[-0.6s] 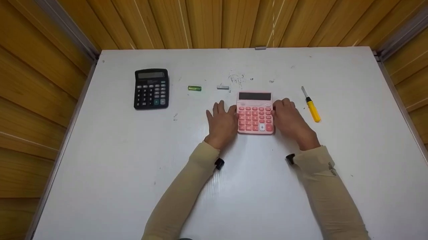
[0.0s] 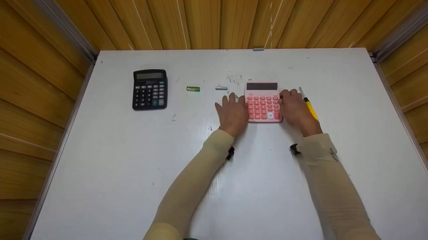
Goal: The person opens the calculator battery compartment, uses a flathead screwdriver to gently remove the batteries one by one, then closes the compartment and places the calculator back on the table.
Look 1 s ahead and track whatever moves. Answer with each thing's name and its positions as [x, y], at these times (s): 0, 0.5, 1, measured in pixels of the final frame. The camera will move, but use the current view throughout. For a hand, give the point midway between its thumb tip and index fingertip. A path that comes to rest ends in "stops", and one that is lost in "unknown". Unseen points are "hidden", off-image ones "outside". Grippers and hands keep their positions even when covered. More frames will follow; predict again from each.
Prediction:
pink calculator: [263, 103] [267, 95] [268, 93]
right hand: [282, 100] [288, 93] [289, 92]

